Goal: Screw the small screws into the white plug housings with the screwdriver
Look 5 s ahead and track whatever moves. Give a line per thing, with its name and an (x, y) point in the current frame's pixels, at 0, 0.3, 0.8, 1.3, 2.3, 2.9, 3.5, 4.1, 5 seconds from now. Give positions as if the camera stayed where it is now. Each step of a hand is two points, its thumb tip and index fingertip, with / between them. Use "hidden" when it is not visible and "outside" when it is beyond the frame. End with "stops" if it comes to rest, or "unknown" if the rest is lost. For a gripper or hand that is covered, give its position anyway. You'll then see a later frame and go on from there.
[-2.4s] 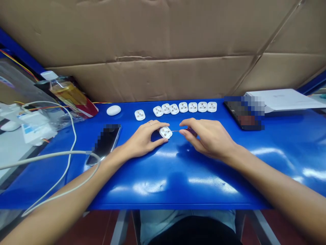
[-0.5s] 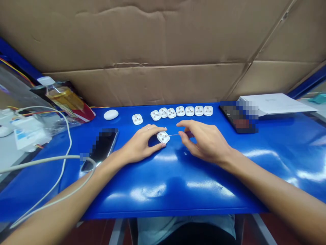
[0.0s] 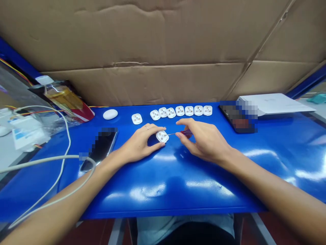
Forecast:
small red-handled screwdriver: (180, 133) (180, 133) (179, 134) (179, 133) (177, 134) (180, 134) (178, 124) (179, 124) (178, 136)
left hand: (165, 143)/(168, 130) (165, 144)/(168, 130) (165, 144)/(168, 130) (165, 144)/(168, 130) (165, 144)/(167, 130) (164, 144)/(167, 130) (166, 141)/(166, 125) (166, 137)/(170, 128) (164, 143)/(165, 130)
right hand: (177, 134)/(177, 125) (179, 134)/(176, 126) (178, 136)/(176, 127) (179, 135)/(177, 128) (179, 134)/(178, 130) (182, 136)/(176, 130) (183, 126)/(179, 123) (184, 127)/(179, 122) (182, 135)/(177, 133)

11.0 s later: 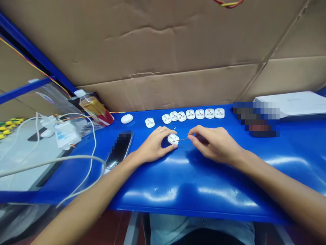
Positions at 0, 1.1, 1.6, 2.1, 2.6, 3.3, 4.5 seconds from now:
small red-handled screwdriver: (188, 139) (188, 139) (187, 140) (192, 128) (193, 126) stops
white plug housing: (173, 140) (171, 139) (171, 140) (172, 139) (173, 138) (161, 127) (160, 121)
left hand: (178, 147)/(179, 135) (179, 147)/(177, 135) (178, 147)/(178, 134) (179, 147)/(179, 133) (180, 144)/(182, 132) (162, 126)/(160, 119) (161, 128)/(160, 120)
right hand: (190, 139)/(190, 138) (190, 144)/(185, 140) (192, 144)/(184, 142) (194, 130)/(191, 129) (195, 129)/(192, 128) (197, 127)/(193, 125) (197, 129)/(194, 127)

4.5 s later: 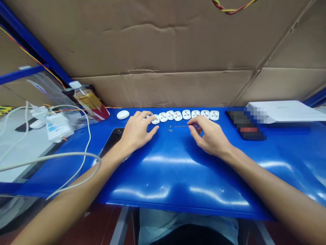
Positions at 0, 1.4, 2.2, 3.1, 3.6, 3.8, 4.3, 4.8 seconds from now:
small red-handled screwdriver: (189, 126) (190, 128) (185, 137) stops
white plug housing: (163, 117) (165, 132) (166, 142) (168, 141) stops
left hand: (156, 126)/(156, 118) (170, 127)/(165, 130) (168, 148)/(171, 137) (172, 148)/(173, 136) stops
right hand: (191, 128)/(188, 126) (191, 127)/(189, 126) (187, 135)/(183, 133) (185, 136)/(184, 134) (188, 137)/(182, 133) stops

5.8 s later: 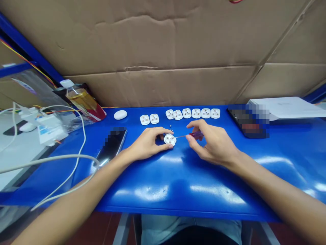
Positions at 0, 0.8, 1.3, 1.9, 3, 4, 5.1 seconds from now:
small red-handled screwdriver: (190, 135) (190, 134) (190, 135) (190, 135) (190, 135) (188, 139) (188, 126)
right hand: (189, 136)/(187, 129) (191, 137)/(187, 130) (190, 135)/(188, 129) (190, 135)/(187, 133) (194, 140)/(185, 138) (185, 142)/(184, 139) (190, 128)/(188, 126)

